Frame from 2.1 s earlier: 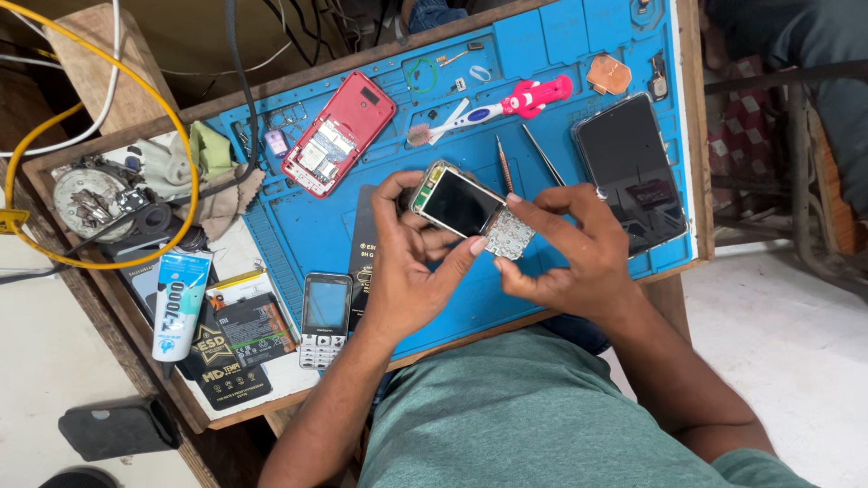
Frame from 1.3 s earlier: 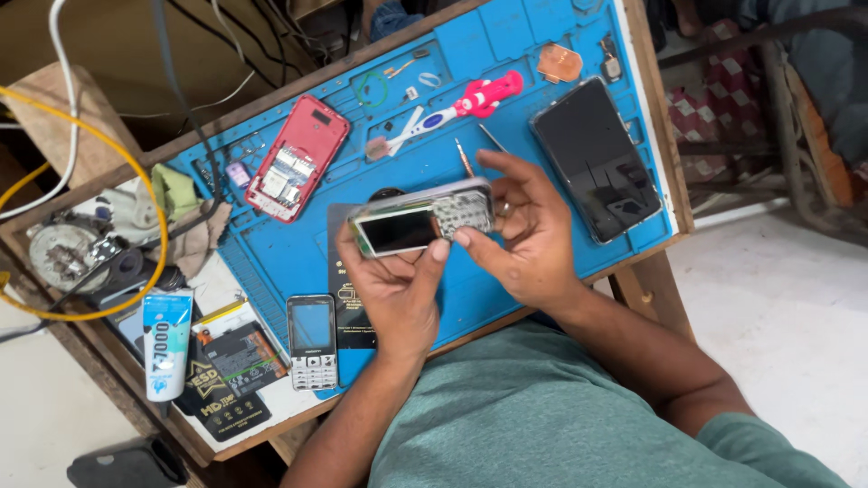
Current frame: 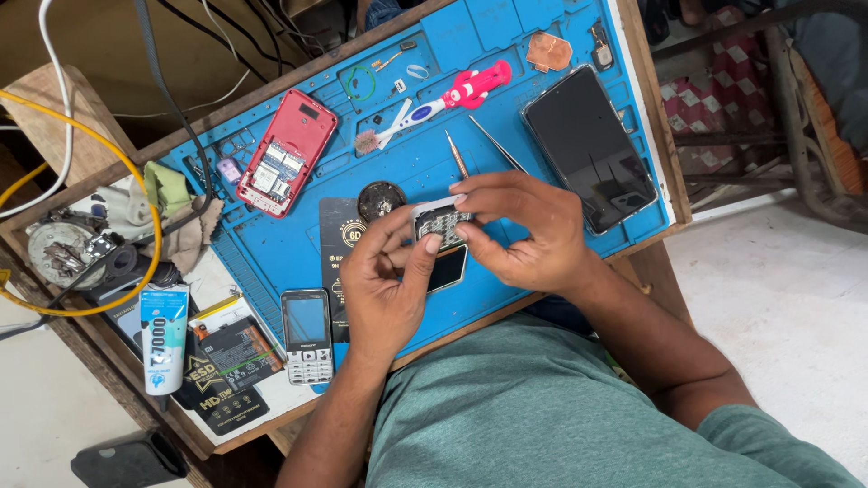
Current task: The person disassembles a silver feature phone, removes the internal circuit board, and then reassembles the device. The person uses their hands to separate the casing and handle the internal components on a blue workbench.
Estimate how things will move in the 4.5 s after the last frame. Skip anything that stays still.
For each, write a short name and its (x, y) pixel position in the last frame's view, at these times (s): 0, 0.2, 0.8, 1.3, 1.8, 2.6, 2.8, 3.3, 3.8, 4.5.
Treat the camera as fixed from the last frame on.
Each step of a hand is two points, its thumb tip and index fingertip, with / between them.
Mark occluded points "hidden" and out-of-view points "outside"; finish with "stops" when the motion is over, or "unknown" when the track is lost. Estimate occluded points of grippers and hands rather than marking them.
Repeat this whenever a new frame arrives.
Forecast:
silver feature phone body with circuit board: (442, 243) (444, 244) (441, 249) (440, 249) (441, 246) (445, 255) (446, 258) (448, 258) (427, 282) (405, 211)
phone front casing with keypad: (308, 336) (308, 336) (308, 336) (308, 336) (308, 336) (308, 336) (308, 336) (308, 336) (308, 336) (298, 303)
left hand: (433, 241)/(424, 209) (437, 237)/(427, 209) (432, 237)/(422, 208) (435, 237)/(424, 210) (434, 234)/(421, 217) (439, 240)/(426, 216) (438, 240)/(429, 217) (442, 241)/(431, 222) (427, 294)/(396, 244) (327, 313)/(265, 279)
right hand: (458, 225)/(465, 203) (463, 219)/(463, 194) (460, 210)/(465, 196) (457, 214)/(461, 204) (462, 221)/(460, 183) (469, 215)/(457, 196) (468, 219)/(456, 204) (470, 225)/(461, 203) (460, 255)/(462, 237) (447, 244)/(437, 198)

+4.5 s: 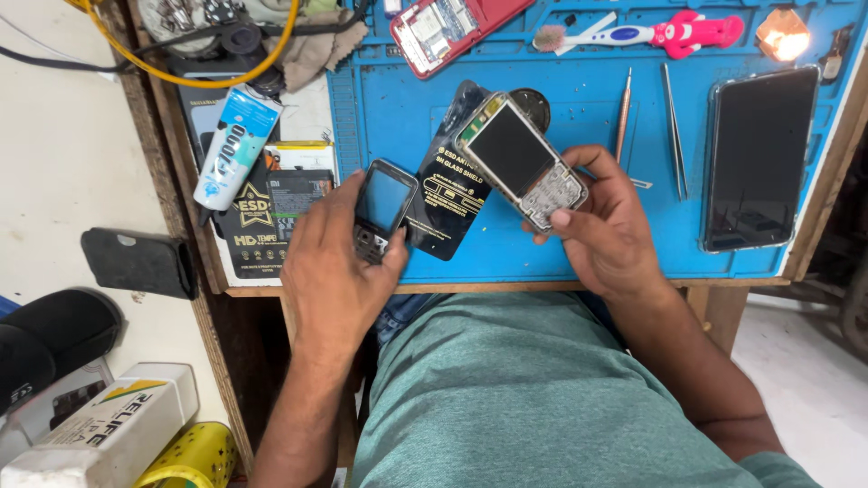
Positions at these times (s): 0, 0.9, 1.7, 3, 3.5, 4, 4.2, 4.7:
silver feature phone body with circuit board: (522, 163) (435, 191) (428, 186) (484, 186) (480, 190) (504, 230) (507, 236) (494, 224)
phone front casing with keypad: (378, 211) hidden hidden (488, 186) (484, 191) (487, 207) (488, 215) (491, 234)
left hand: (397, 235)/(354, 174) (413, 215)/(425, 159) (389, 207)/(427, 150) (459, 187)/(439, 141) (456, 189)/(441, 146) (494, 238)/(510, 198) (500, 240)/(510, 202) (485, 244)/(478, 202)
right hand: (555, 211)/(558, 163) (461, 269)/(457, 234) (449, 274)/(461, 222) (491, 255)/(520, 161) (477, 246)/(514, 171) (522, 245)/(525, 204) (522, 250)/(528, 214) (507, 254)/(518, 211)

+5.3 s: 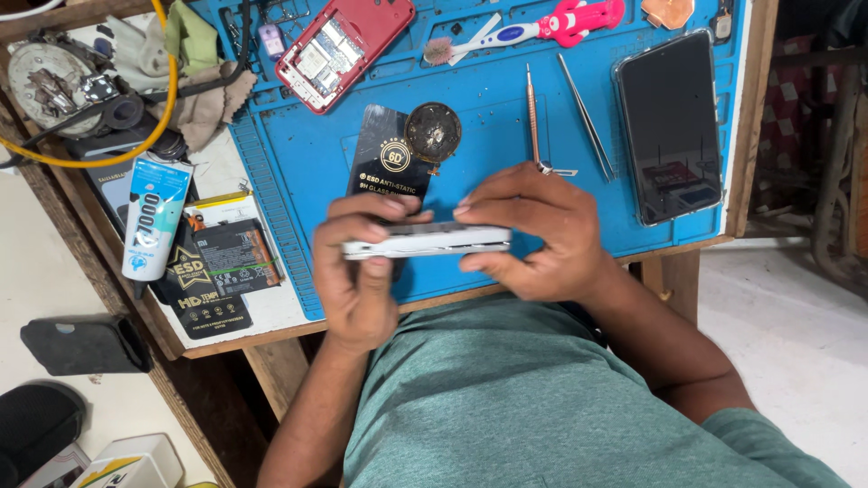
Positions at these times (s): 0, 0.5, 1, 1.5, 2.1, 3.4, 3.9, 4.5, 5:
silver feature phone body with circuit board: (426, 241) (413, 235) (438, 252) (441, 235) (444, 223) (475, 258) (466, 236) (477, 229) (478, 225)
phone front casing with keypad: (426, 252) (413, 246) hidden hidden (441, 210) (467, 238) (467, 247) hidden hidden
left hand: (384, 252)/(387, 227) (388, 240)/(377, 226) (428, 294)/(411, 271) (426, 277)/(412, 200) (407, 249)/(396, 197) (446, 271)/(447, 246) (451, 260)/(446, 213) (456, 236)/(460, 211) (454, 227)/(448, 199)
right hand: (460, 268)/(467, 215) (469, 254)/(468, 227) (485, 284)/(466, 206) (489, 259)/(474, 202) (496, 238)/(485, 211) (487, 268)/(488, 226) (516, 236)/(504, 215) (497, 239)/(497, 209) (503, 243)/(507, 227)

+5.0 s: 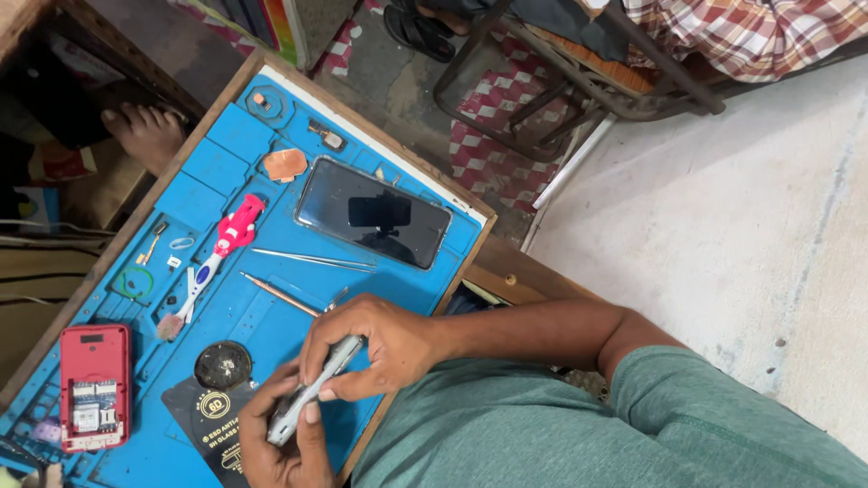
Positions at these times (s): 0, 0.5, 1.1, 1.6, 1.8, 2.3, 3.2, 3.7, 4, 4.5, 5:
silver feature phone body with circuit board: (315, 389) (315, 397) (284, 405) (282, 398) (292, 400) (292, 405) (289, 414) (280, 413) (268, 415) (258, 413) (262, 400)
phone front casing with keypad: hidden hidden (299, 409) (282, 396) (292, 399) (292, 403) (289, 412) (281, 411) (268, 413) (258, 412) (262, 398)
left hand: (308, 399)/(290, 382) (304, 404)/(293, 401) (288, 410)/(283, 383) (282, 407)/(264, 373) (284, 399)/(260, 363) (307, 412)/(260, 368) (279, 417)/(253, 369) (291, 425)/(260, 381) (281, 428)/(251, 385) (298, 421)/(212, 397) (302, 405)/(210, 372)
right hand: (329, 396)/(323, 383) (330, 407)/(327, 392) (321, 405)/(301, 385) (335, 413)/(289, 367) (344, 429)/(292, 372) (346, 431)/(288, 376) (336, 419)/(292, 378) (329, 413)/(281, 375) (326, 423)/(276, 376) (319, 422)/(264, 370) (317, 411)/(267, 356)

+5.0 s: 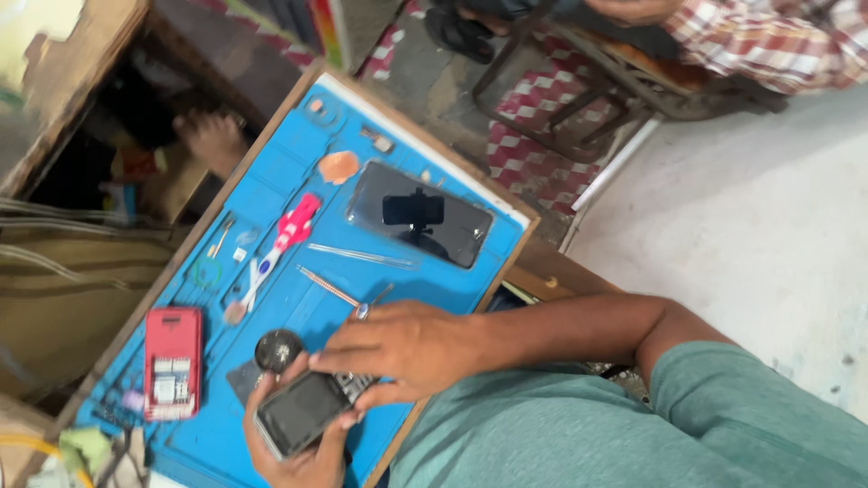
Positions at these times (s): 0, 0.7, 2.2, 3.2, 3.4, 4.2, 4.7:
silver feature phone body with circuit board: (315, 403) (303, 400) (292, 399) (308, 402) (302, 400) (301, 409) (290, 404)
phone front casing with keypad: (315, 401) (303, 396) (298, 409) (300, 396) (295, 394) (300, 431) (293, 424)
left hand: (350, 408)/(269, 376) (326, 424)/(254, 362) (293, 423)/(243, 410) (304, 421)/(283, 419) (302, 415)/(273, 416) (294, 440)/(233, 374) (292, 431)/(222, 377)
right hand: (364, 414)/(317, 363) (349, 419)/(293, 373) (344, 382)/(319, 358) (325, 394)/(314, 380) (323, 391)/(309, 376) (380, 451)/(328, 414) (356, 440)/(321, 403)

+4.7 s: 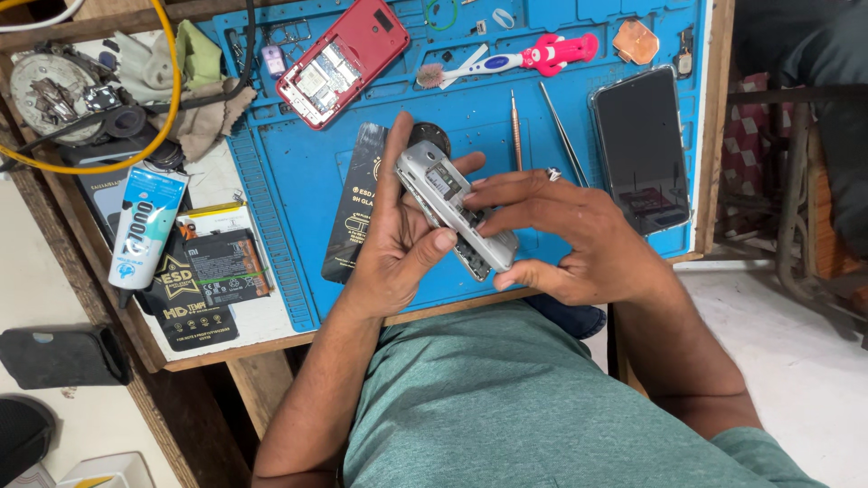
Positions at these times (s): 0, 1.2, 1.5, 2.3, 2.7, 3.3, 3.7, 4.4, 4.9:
silver feature phone body with circuit board: (458, 206) (478, 228) (490, 227) (476, 220) (482, 222) (473, 201) (494, 226) (472, 243) (499, 222)
phone front casing with keypad: (443, 225) (470, 231) (482, 230) (467, 220) (474, 221) (467, 195) (491, 210) (475, 229) (492, 217)
left hand: (452, 232)/(397, 118) (492, 264)/(440, 133) (495, 251)/(450, 143) (514, 257)/(458, 147) (506, 242)/(473, 151) (464, 231)/(461, 165) (482, 249)/(480, 200) (483, 249)/(475, 224) (473, 254)/(486, 208)
right hand: (494, 292)/(487, 232) (505, 322)/(486, 181) (501, 309)/(481, 153) (465, 281)/(483, 171) (458, 272)/(504, 175) (475, 264)/(497, 171) (512, 236)/(519, 204) (496, 245)/(500, 211) (507, 232)/(516, 163)

